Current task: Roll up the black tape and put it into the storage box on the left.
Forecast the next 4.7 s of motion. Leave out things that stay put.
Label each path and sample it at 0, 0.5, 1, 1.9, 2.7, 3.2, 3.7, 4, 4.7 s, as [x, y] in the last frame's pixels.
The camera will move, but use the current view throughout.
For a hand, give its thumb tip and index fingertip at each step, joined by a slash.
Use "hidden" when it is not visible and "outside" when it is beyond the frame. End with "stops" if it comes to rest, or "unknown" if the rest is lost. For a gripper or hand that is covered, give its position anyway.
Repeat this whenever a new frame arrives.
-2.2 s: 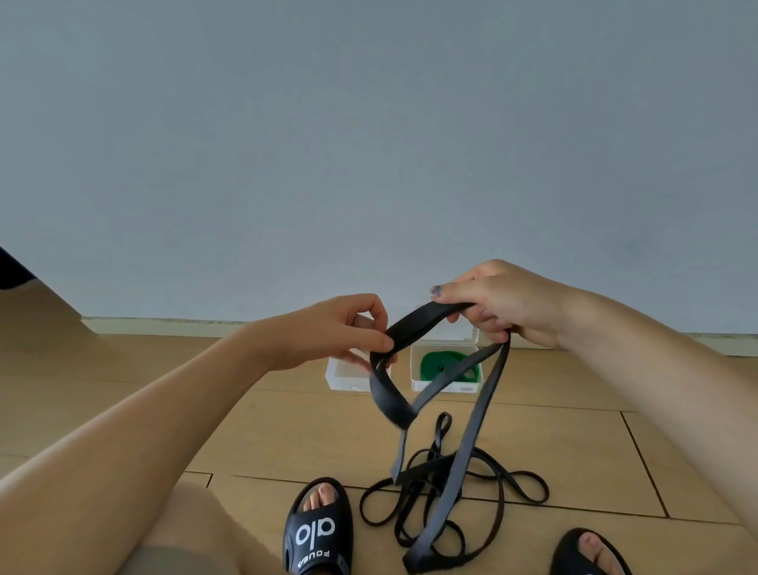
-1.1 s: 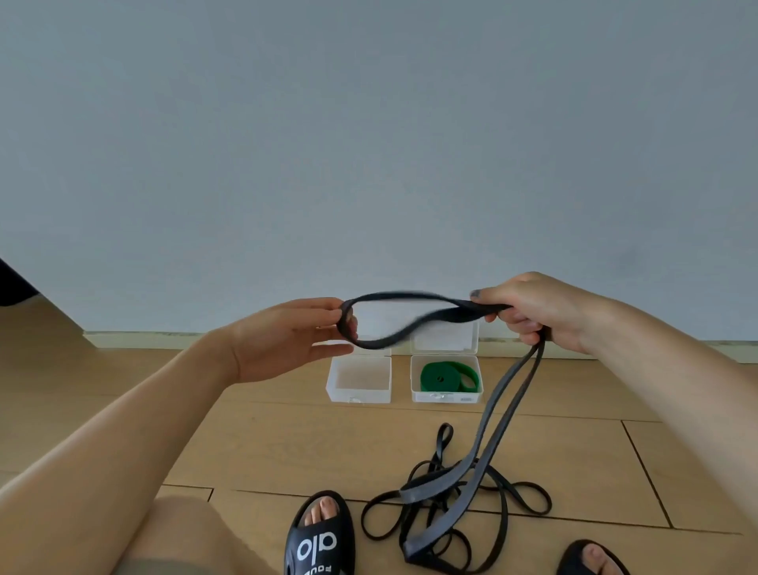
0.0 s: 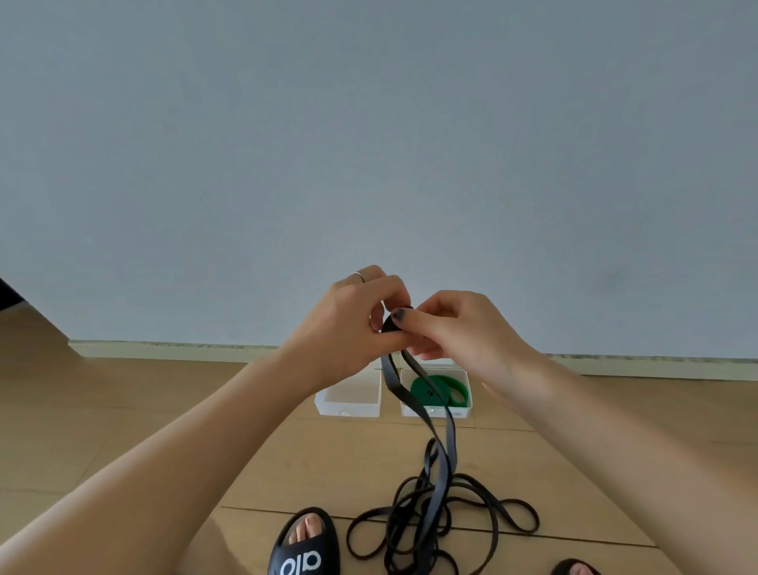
wide black rubber tape: [396, 379] [370, 380] [389, 381] [372, 378] [388, 366] [376, 366] [391, 373] [384, 369] [377, 365]
left hand: [414, 333]/[403, 319] [402, 315]/[398, 313] [396, 328]/[399, 313] [390, 316]/[393, 306] [396, 302]/[395, 293] [392, 304]/[385, 299] [391, 317]/[387, 311] [398, 318]/[392, 306] [391, 329]/[379, 323]
right hand: [396, 312]/[406, 326] [400, 303]/[394, 317] [405, 300]/[413, 302] [379, 308]/[393, 318] [398, 289]/[391, 295] [397, 293]/[412, 299] [389, 311]/[411, 323] [390, 302]/[384, 324] [372, 319]/[399, 322]

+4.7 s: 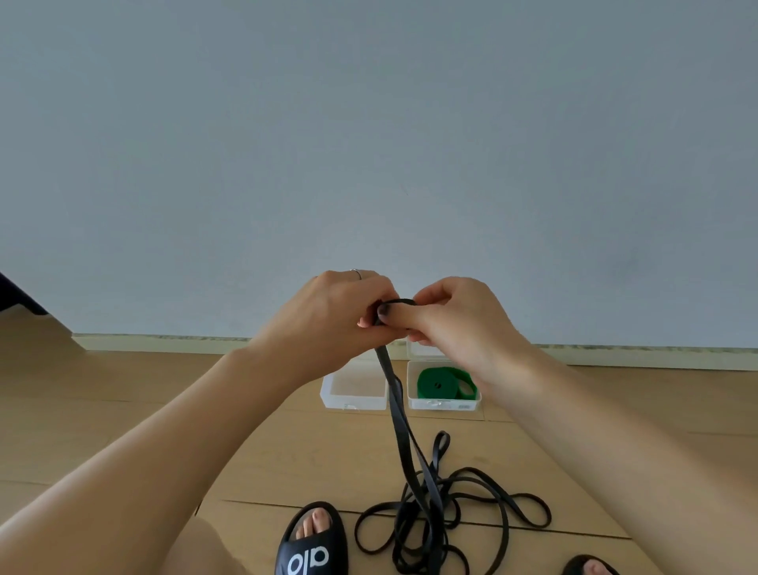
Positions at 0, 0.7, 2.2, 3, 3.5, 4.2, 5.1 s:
wide black rubber tape: [386, 362] [373, 365] [387, 347] [396, 313] [405, 291] [391, 302] [393, 326]
left hand: [401, 323]/[387, 316] [399, 314]/[400, 310] [413, 320]/[410, 305] [400, 319]/[386, 316] [396, 287]/[398, 294] [371, 321]/[393, 292] [401, 298]/[400, 317]
right hand: [380, 312]/[409, 315] [373, 313]/[401, 326] [392, 312]/[387, 320] [396, 310]/[383, 315] [416, 247]/[346, 301] [398, 298]/[421, 340] [421, 318]/[405, 320]

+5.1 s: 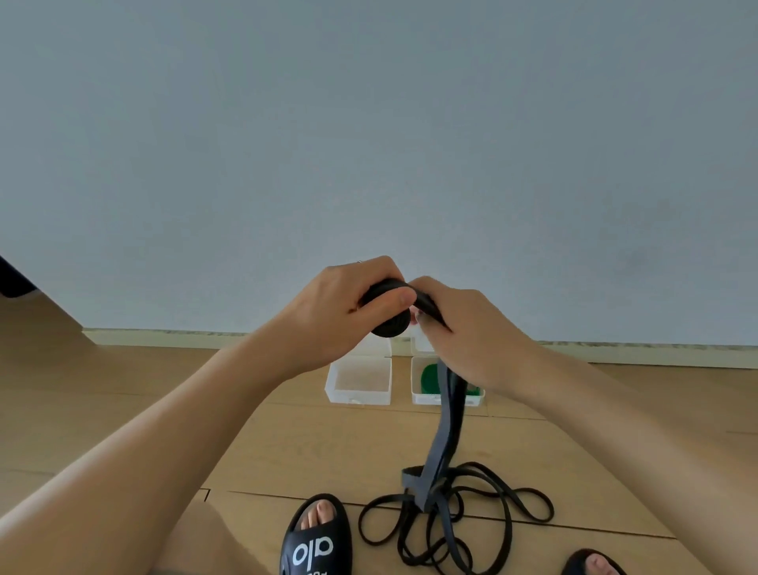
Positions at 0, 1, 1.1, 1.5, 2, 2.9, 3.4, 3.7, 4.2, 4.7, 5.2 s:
wide black rubber tape: [397, 318] [399, 341] [396, 332] [401, 340] [400, 344] [398, 334] [398, 344] [396, 340] [394, 347] [390, 341] [378, 341]
left hand: [404, 290]/[403, 308] [409, 325]/[404, 324] [402, 314]/[402, 321] [409, 326]/[405, 328] [411, 327]/[407, 329] [402, 322]/[392, 323] [403, 335]/[405, 330] [401, 330]/[402, 323] [402, 336]/[400, 333] [397, 325]/[400, 326] [388, 320]/[389, 324]
right hand: [424, 310]/[409, 312] [377, 304]/[386, 340] [386, 291]/[373, 326] [388, 301]/[377, 332] [389, 307]/[375, 339] [389, 292]/[378, 331] [390, 317]/[380, 344] [397, 315]/[384, 344] [394, 313]/[382, 350] [388, 301]/[368, 333] [388, 303]/[384, 343]

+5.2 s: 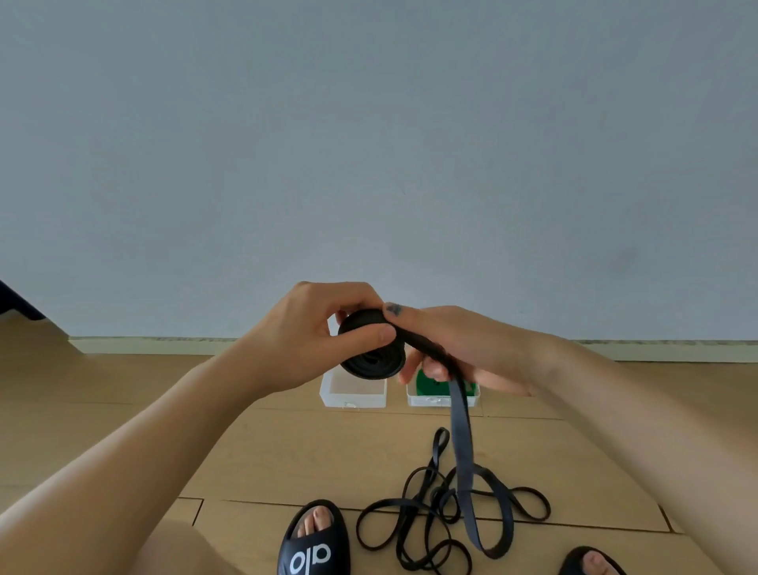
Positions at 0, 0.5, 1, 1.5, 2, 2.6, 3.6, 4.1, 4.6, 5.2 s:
wide black rubber tape: [373, 347] [374, 327] [380, 341] [385, 349] [382, 341] [377, 346] [371, 359] [370, 357] [369, 355] [367, 373]
left hand: [384, 326]/[385, 329] [377, 307]/[383, 306] [393, 321]/[396, 320] [399, 334]/[400, 335] [388, 319]/[393, 322] [385, 326]/[390, 326] [385, 340]/[387, 339] [388, 335]/[393, 337] [386, 332]/[390, 333] [390, 353]/[387, 353]
right hand: [383, 308]/[380, 348] [388, 293]/[357, 318] [388, 303]/[371, 343] [383, 321]/[386, 354] [386, 300]/[365, 335] [380, 303]/[356, 339] [370, 316]/[367, 369] [376, 314]/[359, 359] [380, 318]/[360, 348] [371, 339]/[369, 374]

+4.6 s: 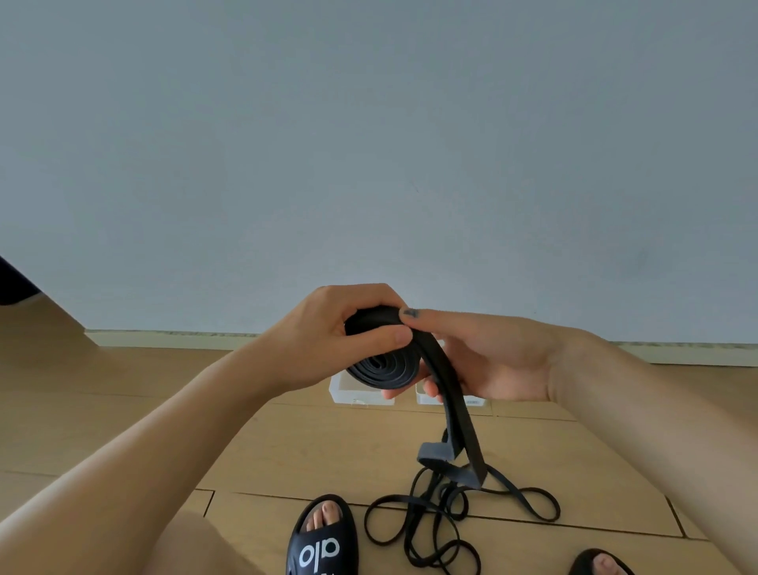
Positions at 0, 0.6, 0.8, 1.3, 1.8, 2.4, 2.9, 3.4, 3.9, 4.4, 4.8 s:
wide black rubber tape: [384, 351] [382, 368] [385, 359] [389, 360] [375, 332] [382, 365] [380, 371] [374, 349] [370, 328] [382, 355] [378, 362]
left hand: [401, 328]/[406, 330] [405, 349]/[402, 349] [402, 338]/[407, 337] [405, 359]/[401, 347] [386, 312]/[392, 304] [401, 352]/[396, 348] [405, 354]/[394, 359] [385, 313]/[391, 319] [370, 289]/[383, 298] [398, 333]/[404, 331] [403, 335]/[401, 339]
right hand: [395, 313]/[374, 344] [386, 335]/[383, 370] [395, 333]/[384, 357] [393, 331]/[391, 366] [404, 301]/[385, 328] [370, 328]/[392, 364] [377, 335]/[374, 370] [393, 311]/[385, 356] [401, 293]/[369, 328] [386, 312]/[371, 358] [389, 311]/[370, 363]

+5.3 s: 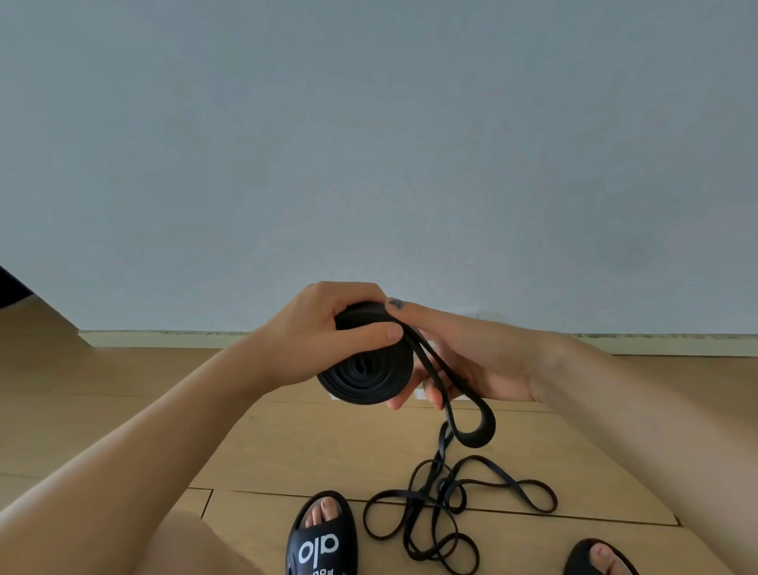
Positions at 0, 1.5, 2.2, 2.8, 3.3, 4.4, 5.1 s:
wide black rubber tape: [366, 354] [354, 286] [352, 336] [362, 370] [362, 373] [366, 371] [367, 369]
left hand: [394, 327]/[390, 331] [346, 246]/[360, 258] [348, 315]/[351, 327] [350, 371]/[341, 370] [351, 376]/[340, 369] [355, 378]/[351, 373] [349, 377]/[348, 376]
right hand: [386, 301]/[366, 351] [388, 257]/[379, 261] [367, 324]/[360, 324] [379, 361]/[377, 364] [377, 367]/[376, 369] [371, 375]/[383, 370] [363, 381]/[378, 389]

